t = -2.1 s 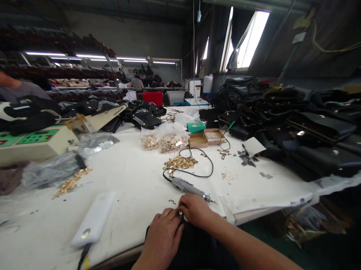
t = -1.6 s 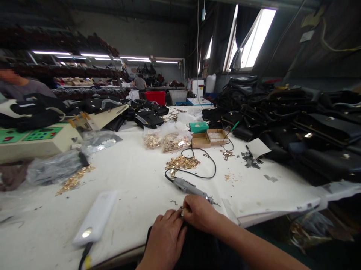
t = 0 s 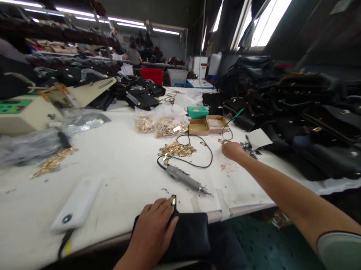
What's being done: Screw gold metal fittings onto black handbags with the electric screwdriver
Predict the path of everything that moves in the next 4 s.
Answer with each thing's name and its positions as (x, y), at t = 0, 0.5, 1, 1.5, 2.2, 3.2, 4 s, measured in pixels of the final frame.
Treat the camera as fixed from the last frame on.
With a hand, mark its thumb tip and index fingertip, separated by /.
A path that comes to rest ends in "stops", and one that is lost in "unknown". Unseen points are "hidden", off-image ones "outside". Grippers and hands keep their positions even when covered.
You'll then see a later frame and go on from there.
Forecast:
gold metal fitting: hidden (185, 194) (175, 204) stops
black handbag: (183, 240) (178, 255) stops
right hand: (224, 151)/(224, 152) (189, 184)/(186, 186) (176, 196)/(172, 202) (175, 197)/(171, 203) (178, 199)/(174, 201) (176, 202)/(173, 200) (177, 208)/(174, 202)

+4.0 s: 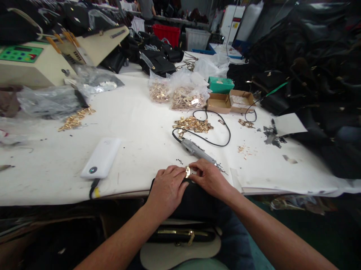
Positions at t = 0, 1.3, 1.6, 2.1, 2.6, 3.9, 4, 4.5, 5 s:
grey electric screwdriver: (197, 152) (196, 147) (247, 134) (286, 133) (280, 134) (260, 134) (252, 134) (215, 145) (209, 146)
black handbag: (190, 211) (196, 197) (196, 197) (197, 199) (198, 199) (196, 205) (197, 207) (190, 213) (189, 212)
right hand: (190, 175)/(188, 170) (198, 156)/(199, 149) (248, 137)/(238, 136) (275, 125)/(271, 128) (268, 126)/(267, 129) (249, 125)/(247, 128) (240, 126)/(239, 129) (198, 144)/(200, 143) (190, 147)/(193, 145)

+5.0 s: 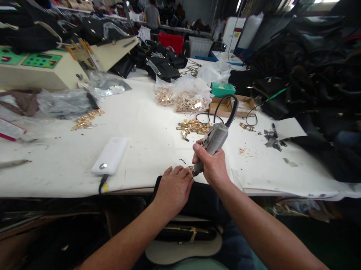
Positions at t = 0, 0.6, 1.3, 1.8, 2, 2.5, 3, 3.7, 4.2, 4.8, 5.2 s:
grey electric screwdriver: (212, 146) (214, 146) (209, 140) (204, 142) (204, 143) (204, 142) (211, 143) (213, 150) (217, 148) stops
right hand: (195, 145)/(197, 145) (197, 146)/(198, 146) (191, 140)/(195, 139) (185, 144)/(189, 143) (187, 147)/(189, 149) (187, 145)/(190, 151) (193, 144)/(194, 147) (194, 152)/(196, 155) (198, 149)/(200, 153) (201, 147)/(201, 154) (201, 146)/(202, 153)

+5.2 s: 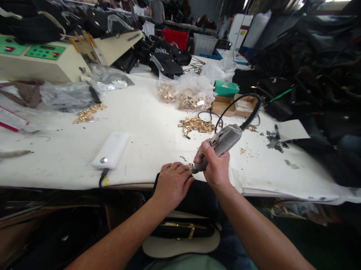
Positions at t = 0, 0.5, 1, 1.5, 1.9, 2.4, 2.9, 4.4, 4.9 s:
grey electric screwdriver: (221, 144) (220, 145) (220, 145) (222, 143) (214, 145) (202, 148) (202, 142) (203, 157) (203, 157)
black handbag: (191, 205) (191, 205) (191, 205) (191, 205) (191, 204) (191, 204) (193, 207) (350, 242) hidden
left hand: (192, 179)/(193, 175) (192, 178)/(193, 175) (192, 177)/(193, 175) (193, 179)/(193, 171) (192, 178)/(192, 161) (191, 178)/(190, 169) (190, 179)/(188, 172) unknown
right hand: (203, 144)/(203, 151) (201, 144)/(202, 152) (201, 144)/(201, 151) (204, 142)/(204, 149) (196, 145)/(197, 150) (184, 155)/(189, 160) (187, 147)/(191, 155) outside (329, 123)/(315, 129)

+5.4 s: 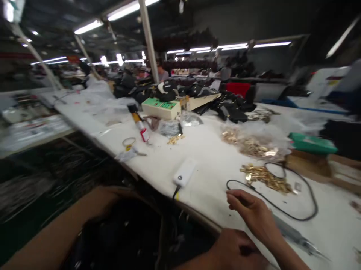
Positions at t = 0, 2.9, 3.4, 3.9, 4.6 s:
black handbag with wrapped handles: hidden outside outside (67, 197) (200, 130)
left hand: (265, 266)/(259, 267) outside unknown
right hand: (229, 198)/(227, 198) (209, 217)/(215, 215) (206, 213)/(209, 214) (212, 217)/(211, 219) (212, 215)/(211, 215)

